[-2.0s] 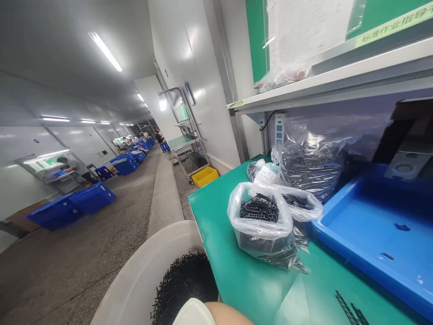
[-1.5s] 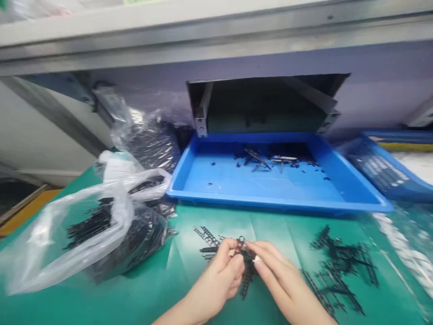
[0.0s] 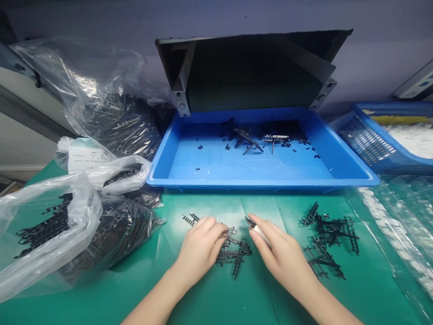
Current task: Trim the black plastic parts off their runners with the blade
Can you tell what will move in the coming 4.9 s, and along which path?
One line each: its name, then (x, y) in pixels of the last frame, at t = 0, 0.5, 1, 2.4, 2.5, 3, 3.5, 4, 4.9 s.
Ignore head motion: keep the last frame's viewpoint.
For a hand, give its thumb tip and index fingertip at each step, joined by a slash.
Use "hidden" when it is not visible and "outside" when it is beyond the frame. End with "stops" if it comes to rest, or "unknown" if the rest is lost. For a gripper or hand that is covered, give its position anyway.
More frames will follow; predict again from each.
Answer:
white-handled craft knife: (258, 231) (262, 237) (246, 243) (243, 245) (243, 245) (256, 233) (259, 238) (260, 237) (244, 248)
bunch of black plastic parts: (225, 233) (228, 232) (228, 235) (228, 238) (228, 238) (212, 227) (230, 251) (226, 242) (224, 240)
left hand: (223, 234)/(225, 234) (221, 232)/(226, 233) (231, 232)/(233, 233) (235, 236)/(234, 240) (235, 237)/(234, 239) (221, 230)/(220, 231) (232, 249)/(233, 248) (236, 245)/(235, 239) (234, 242)/(233, 238)
right hand: (255, 230)/(245, 216) (250, 234)/(252, 242) (245, 244)/(232, 230) (244, 245)/(231, 231) (244, 246)/(230, 231) (252, 232)/(242, 217) (246, 233)/(242, 239) (249, 232)/(240, 229) (246, 249)/(232, 234)

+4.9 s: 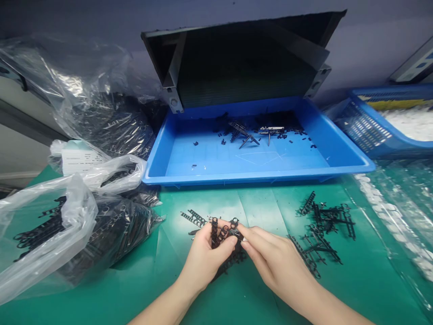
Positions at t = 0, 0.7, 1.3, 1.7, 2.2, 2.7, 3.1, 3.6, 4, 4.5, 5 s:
white-handled craft knife: (244, 240) (243, 238) (251, 218) (250, 222) (244, 235) (244, 236) (243, 234) (250, 235) (243, 236) (252, 231) (245, 241)
bunch of black plastic parts: (224, 234) (225, 232) (213, 216) (221, 221) (223, 227) (225, 228) (224, 230) (216, 240) (212, 245) (218, 230) (219, 230)
left hand: (234, 235)/(233, 231) (234, 233)/(232, 230) (218, 217)/(216, 209) (226, 222)/(226, 219) (236, 230)/(232, 223) (237, 231)/(234, 228) (234, 228)/(230, 228) (204, 240)/(212, 241) unknown
right hand: (246, 241)/(232, 228) (245, 239)/(231, 227) (254, 221)/(242, 209) (251, 224)/(238, 212) (246, 236)/(231, 223) (247, 237)/(231, 225) (248, 236)/(233, 223) (234, 234)/(228, 218) (224, 238)/(221, 239) (245, 234)/(236, 217) (244, 242)/(230, 228)

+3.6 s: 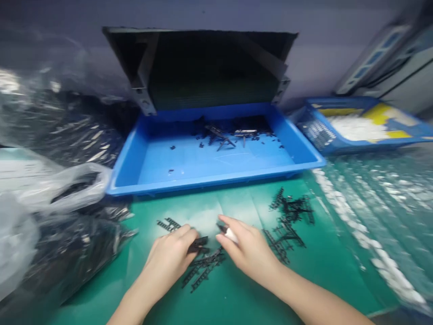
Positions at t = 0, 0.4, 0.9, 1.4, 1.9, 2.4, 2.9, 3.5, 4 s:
white-handled craft knife: (231, 235) (225, 236) (232, 231) (225, 241) (225, 243) (225, 236) (241, 234) (233, 228) (225, 240)
bunch of black plastic parts: (198, 245) (194, 251) (200, 234) (200, 234) (202, 237) (198, 230) (207, 248) (200, 231) (203, 231)
right hand: (216, 236)/(209, 221) (206, 242)/(203, 243) (226, 234)/(216, 219) (225, 242)/(211, 230) (226, 245)/(210, 233) (228, 236)/(214, 223) (227, 235)/(220, 230) (228, 230)/(217, 226) (226, 242)/(212, 232)

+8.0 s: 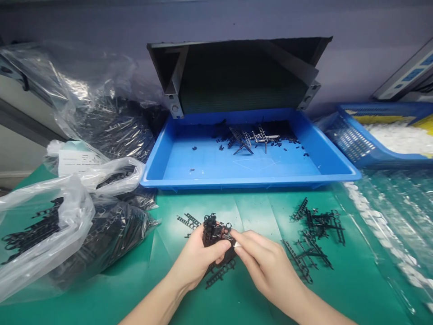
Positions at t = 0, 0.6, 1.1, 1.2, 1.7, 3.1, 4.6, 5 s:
white-handled craft knife: (237, 245) (240, 240) (256, 244) (254, 246) (259, 240) (240, 245) (261, 239) (244, 236)
bunch of black plastic parts: (215, 233) (208, 227) (205, 237) (207, 241) (220, 239) (215, 233) (219, 236) (215, 230)
left hand: (232, 238)/(225, 237) (218, 227)/(211, 225) (191, 243)/(200, 240) (203, 248)/(206, 247) (240, 251)/(234, 247) (235, 235)/(229, 236) (239, 255)/(232, 242) (235, 239)/(228, 237)
right hand: (241, 247)/(226, 233) (244, 242)/(232, 224) (243, 239)/(233, 232) (239, 243)/(229, 236) (239, 235)/(242, 247) (242, 245)/(228, 233) (239, 235)/(242, 245) (245, 237)/(231, 226)

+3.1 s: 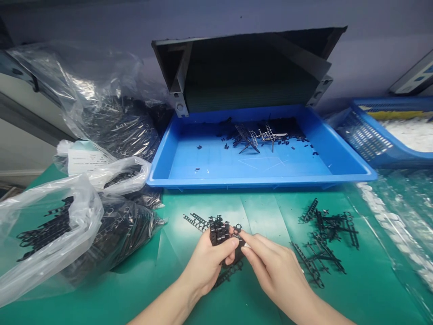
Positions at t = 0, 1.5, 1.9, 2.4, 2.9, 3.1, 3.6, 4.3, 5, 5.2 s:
white-handled craft knife: (246, 246) (268, 240) (250, 237) (247, 246) (248, 247) (248, 247) (246, 241) (257, 254) (260, 259) (269, 246)
bunch of black plastic parts: (221, 233) (225, 236) (220, 230) (223, 233) (224, 232) (224, 233) (224, 232) (222, 255) (218, 235) (220, 236)
left hand: (241, 235)/(234, 236) (246, 255)/(238, 242) (241, 239)/(234, 237) (241, 240)/(233, 230) (243, 242)/(234, 238) (244, 239)/(234, 240) (241, 234)/(231, 238) (207, 250)/(221, 254) (236, 234)/(233, 231) (238, 237)/(239, 239)
right hand: (248, 245)/(234, 233) (246, 236)/(248, 246) (251, 238)/(236, 226) (249, 248)/(235, 235) (250, 248)/(235, 238) (249, 248)/(234, 238) (251, 246)/(236, 233) (239, 251)/(236, 257) (239, 251)/(245, 270) (252, 242)/(244, 237)

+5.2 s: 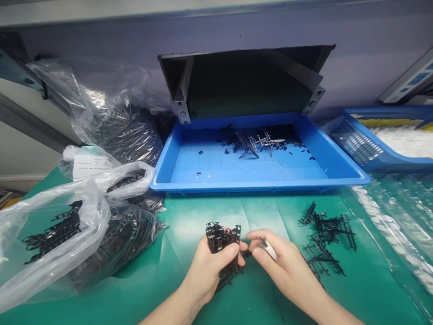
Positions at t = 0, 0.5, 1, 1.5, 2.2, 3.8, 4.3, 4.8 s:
white-handled craft knife: (270, 250) (270, 247) (253, 245) (249, 250) (247, 248) (272, 234) (268, 233) (264, 231)
bunch of black plastic parts: (221, 240) (227, 244) (218, 235) (223, 243) (223, 243) (243, 230) (137, 200) (71, 217)
left hand: (239, 241)/(240, 243) (246, 249)/(246, 252) (236, 236)/(233, 248) (237, 242)/(234, 250) (238, 241)/(235, 246) (257, 237)/(258, 229) (133, 196)/(129, 192) unknown
right hand: (253, 246)/(245, 241) (250, 243)/(247, 247) (254, 247)/(240, 229) (253, 249)/(239, 235) (252, 249)/(237, 235) (258, 236)/(255, 226) unknown

